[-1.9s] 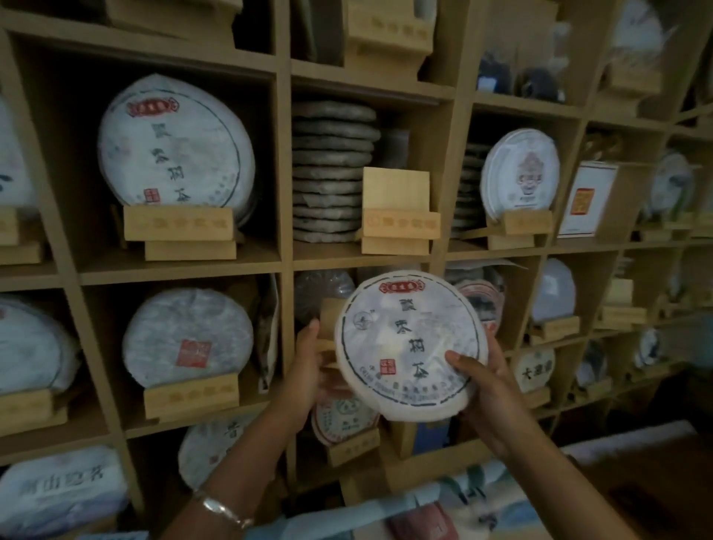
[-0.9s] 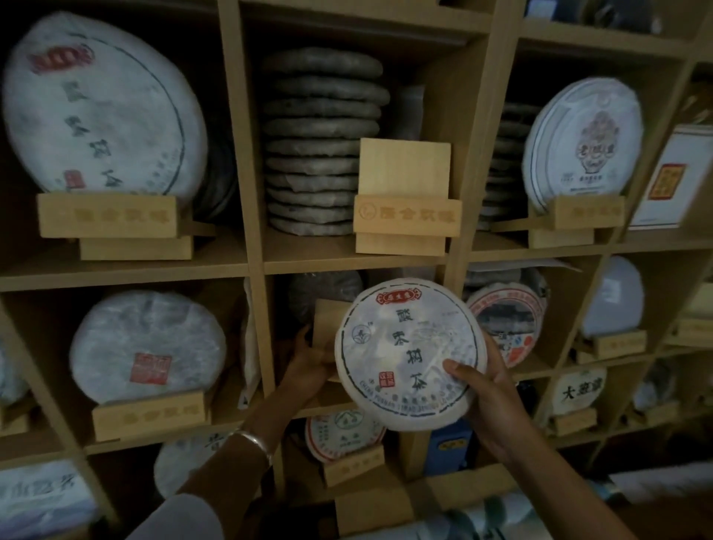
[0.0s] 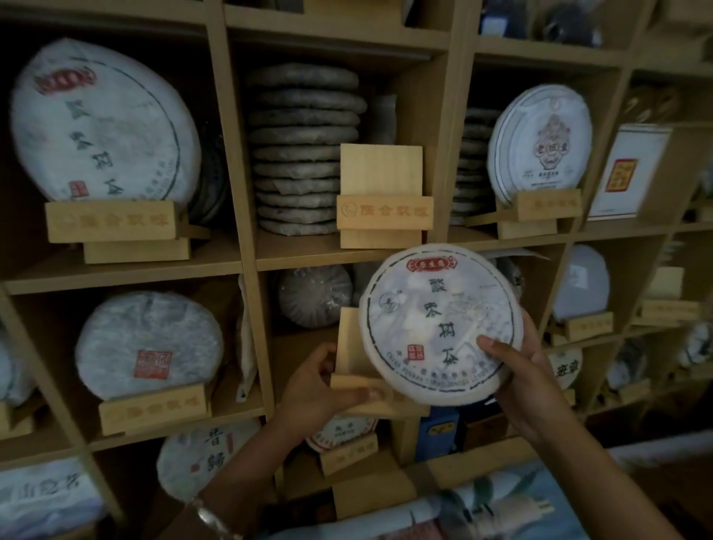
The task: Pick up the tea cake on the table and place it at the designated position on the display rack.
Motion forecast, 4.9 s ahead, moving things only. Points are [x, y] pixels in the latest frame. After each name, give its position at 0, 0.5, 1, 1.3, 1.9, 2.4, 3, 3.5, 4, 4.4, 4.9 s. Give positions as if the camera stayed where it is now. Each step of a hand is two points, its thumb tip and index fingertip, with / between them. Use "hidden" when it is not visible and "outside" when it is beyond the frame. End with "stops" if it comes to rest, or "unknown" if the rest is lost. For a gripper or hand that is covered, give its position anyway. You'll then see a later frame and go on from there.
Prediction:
white tea cake with dark ring and red label: [441, 324] [501, 296] [494, 327] [481, 339] [440, 329] [379, 340] [346, 335] [340, 319] [335, 308] stops
wooden tea cake stand: [373, 384] [446, 411] [460, 430] [451, 437] [427, 432] [372, 423] [344, 404] [341, 378] [335, 358] stops
left hand: [380, 398]/[353, 353] [442, 421]/[410, 362] [458, 436]/[422, 352] [451, 438]/[417, 359] [422, 436]/[385, 359] [365, 419]/[340, 368] [339, 402]/[317, 364] [340, 379]/[316, 350] [332, 354]/[302, 334] [332, 353]/[299, 337] [330, 389]/[303, 363]
right hand: [479, 343]/[490, 294] [538, 328]/[573, 265] [545, 342]/[571, 290] [565, 300]/[567, 269] [505, 288]/[497, 282] [431, 316]/[433, 304] [386, 321]/[393, 316] [374, 306]/[380, 300] [365, 294]/[368, 288] [366, 295]/[369, 289] [400, 336]/[404, 316]

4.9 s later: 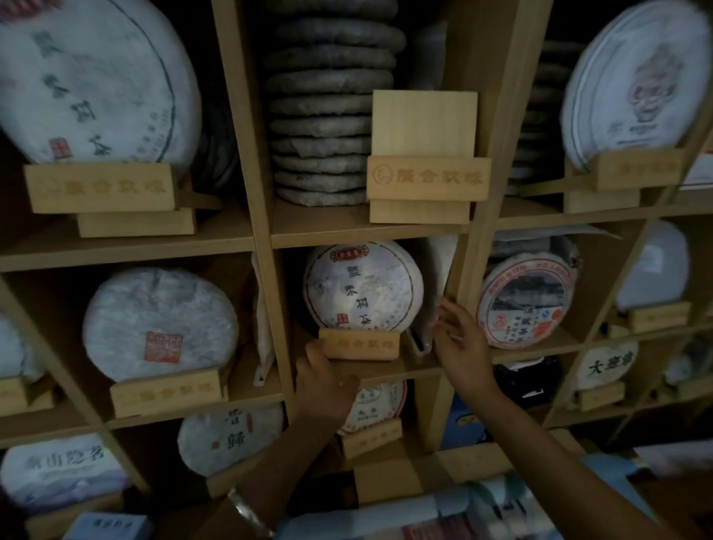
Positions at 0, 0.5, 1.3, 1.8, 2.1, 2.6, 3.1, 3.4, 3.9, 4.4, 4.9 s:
left hand: [353, 378]/[324, 348] [516, 413]/[520, 397] unknown
right hand: [434, 324]/[439, 300] [574, 397]/[579, 364] unknown

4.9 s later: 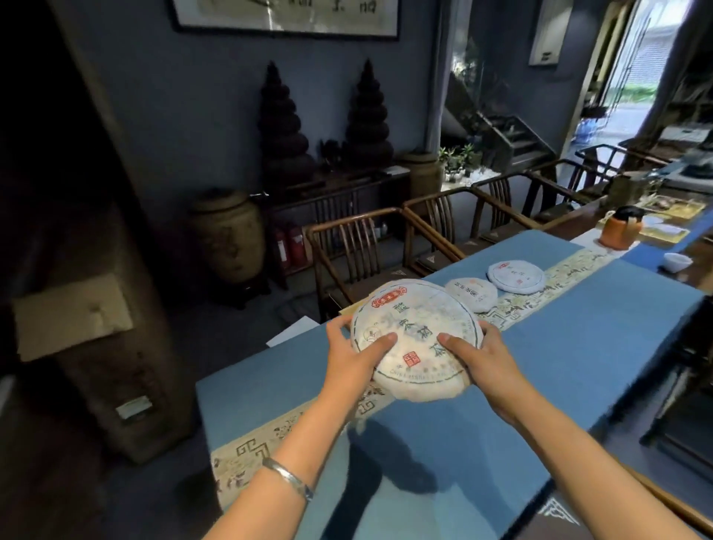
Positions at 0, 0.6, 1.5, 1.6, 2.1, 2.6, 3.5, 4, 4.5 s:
white tea cake with dark ring and red label: [416, 340] outside hidden hidden hidden hidden hidden hidden hidden
left hand: [392, 336]/[357, 317] outside unknown
right hand: [437, 337]/[455, 321] outside unknown

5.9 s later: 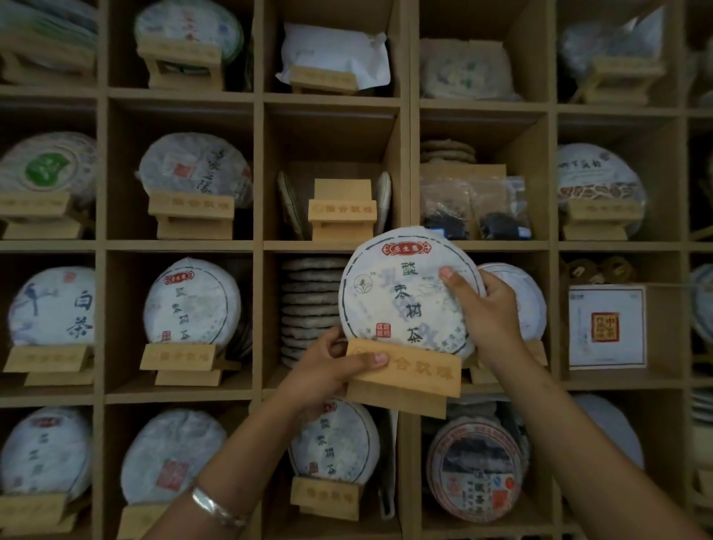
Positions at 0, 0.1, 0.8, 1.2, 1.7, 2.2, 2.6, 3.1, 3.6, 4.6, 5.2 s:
white tea cake with dark ring and red label: [412, 297] [408, 294] [376, 297] [361, 302] [354, 308] [353, 307] [353, 306] [357, 305] [358, 307] [360, 306] [364, 306]
wooden tea cake stand: [402, 373] [398, 369] [373, 366] [357, 361] [350, 365] [350, 364] [351, 364] [357, 361] stops
left hand: [389, 363]/[372, 331] [381, 358]/[371, 327] [362, 354]/[346, 331] [343, 351]/[336, 332] [340, 355]/[337, 342] [340, 353]/[331, 341] [342, 352]/[330, 338] [348, 352]/[337, 338] [347, 349]/[331, 335] [320, 338]/[296, 321] [349, 388]/[343, 379]
right hand: [443, 268]/[444, 273] [441, 265]/[442, 271] [404, 304]/[418, 287] [385, 309]/[404, 296] [376, 318]/[394, 301] [373, 318]/[406, 295] [375, 319]/[402, 301] [381, 317]/[403, 299] [378, 324]/[416, 301] [389, 324]/[423, 312] [421, 343]/[445, 326]

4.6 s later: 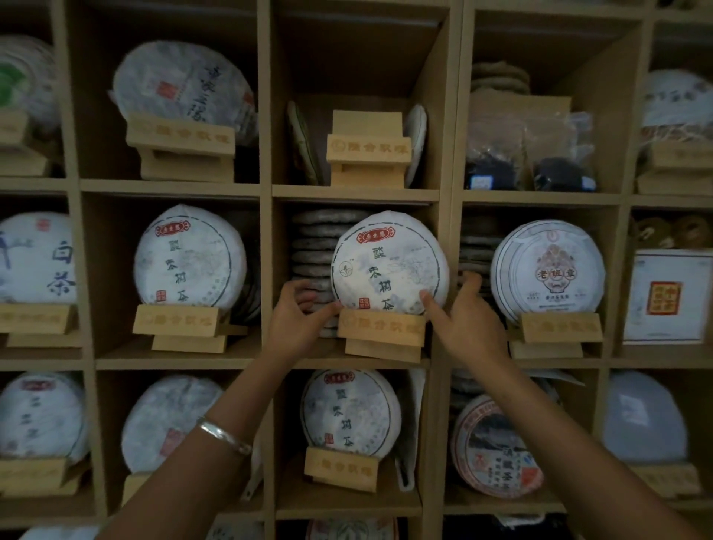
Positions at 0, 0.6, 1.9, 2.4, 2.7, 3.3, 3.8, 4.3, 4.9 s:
left hand: [340, 304]/[311, 283] [376, 363]/[369, 353] unknown
right hand: [423, 290]/[462, 277] [464, 314]/[491, 294] unknown

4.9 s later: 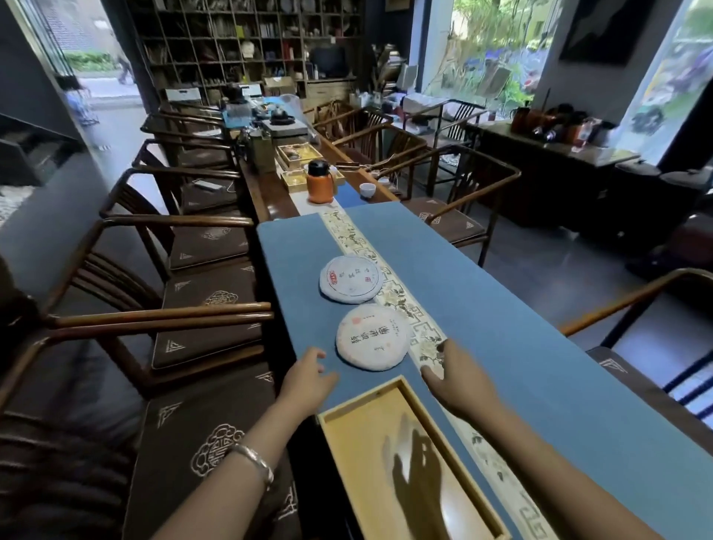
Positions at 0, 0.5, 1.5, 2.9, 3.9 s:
cream tea cake with black calligraphy: [373, 336] [374, 336] [386, 315] hidden hidden
left hand: [336, 370]/[324, 356] [351, 341]/[332, 326] [370, 315]/[350, 289] unknown
right hand: [424, 362]/[438, 350] [397, 343]/[417, 335] [409, 323]/[426, 316] unknown

